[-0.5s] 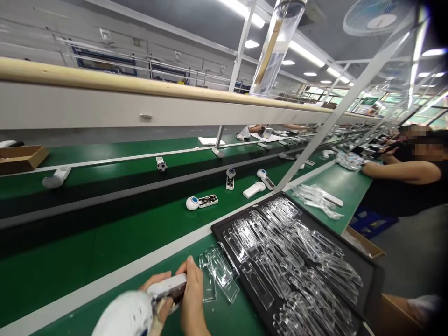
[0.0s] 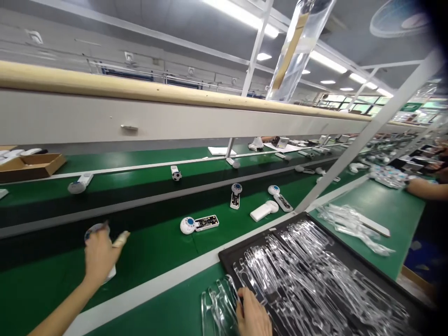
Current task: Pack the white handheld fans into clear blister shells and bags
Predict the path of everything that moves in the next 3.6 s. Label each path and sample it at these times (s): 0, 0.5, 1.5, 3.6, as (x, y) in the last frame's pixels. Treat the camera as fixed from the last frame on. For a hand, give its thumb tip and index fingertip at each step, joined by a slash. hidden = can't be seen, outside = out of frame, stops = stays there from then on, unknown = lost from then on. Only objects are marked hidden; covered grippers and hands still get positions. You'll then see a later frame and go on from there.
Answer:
white handheld fan: (99, 248) (86, 260) stops
white handheld fan: (198, 224) (191, 226) outside (71, 264)
white handheld fan: (236, 195) (236, 195) (236, 195) (172, 260)
clear plastic shell: (116, 303) (91, 268) stops
clear plastic shell: (234, 294) (218, 303) (173, 328) (64, 275)
left hand: (134, 231)/(116, 222) (189, 222)/(182, 215) (167, 305)/(167, 288) (184, 219)/(178, 215)

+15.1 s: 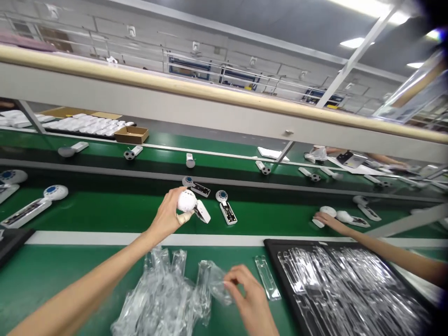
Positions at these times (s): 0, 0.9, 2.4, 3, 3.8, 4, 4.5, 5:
white handheld fan: (193, 205) (44, 258) outside outside (24, 289) (56, 257) (78, 233) (81, 230)
small clear plastic bag: (218, 283) outside (34, 314) (6, 328) outside outside outside hidden
clear plastic shell: hidden hidden hidden outside outside (7, 282) (35, 248) (64, 230)
left hand: (189, 210)/(187, 190) (8, 255)/(8, 231) outside unknown
right hand: (224, 278)/(222, 285) (99, 330)/(82, 329) (34, 278)/(37, 282) (8, 291)/(8, 299) (23, 298)/(36, 265) (25, 284)/(41, 251) (75, 255)/(67, 228) (96, 210)/(91, 224)

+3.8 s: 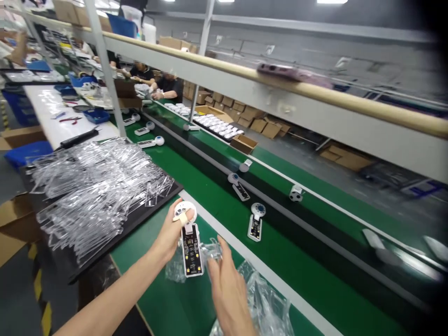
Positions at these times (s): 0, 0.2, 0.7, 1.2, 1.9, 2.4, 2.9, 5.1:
white handheld fan: (189, 238) (206, 230) (218, 220) (210, 214) hidden hidden (217, 270) hidden
clear plastic shell: (212, 252) (214, 244) (230, 230) (225, 218) hidden hidden hidden hidden
left hand: (193, 209)/(184, 200) (219, 214)/(209, 205) (227, 207)/(223, 204) (226, 203)/(222, 205) unknown
right hand: (213, 260)/(217, 238) (210, 247)/(218, 228) (225, 243)/(233, 220) (239, 212)/(227, 218) unknown

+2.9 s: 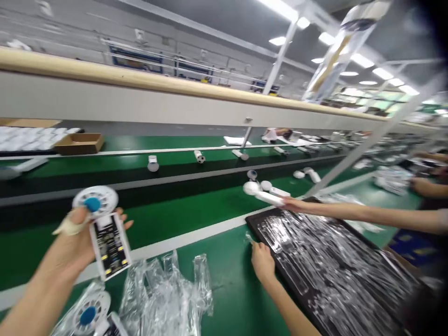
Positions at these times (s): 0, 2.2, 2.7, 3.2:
white handheld fan: (253, 177) (253, 177) (242, 186) (231, 194)
clear plastic shell: (251, 241) hidden (147, 217) (147, 217)
right hand: (253, 246)/(249, 241) (277, 245)/(268, 242) unknown

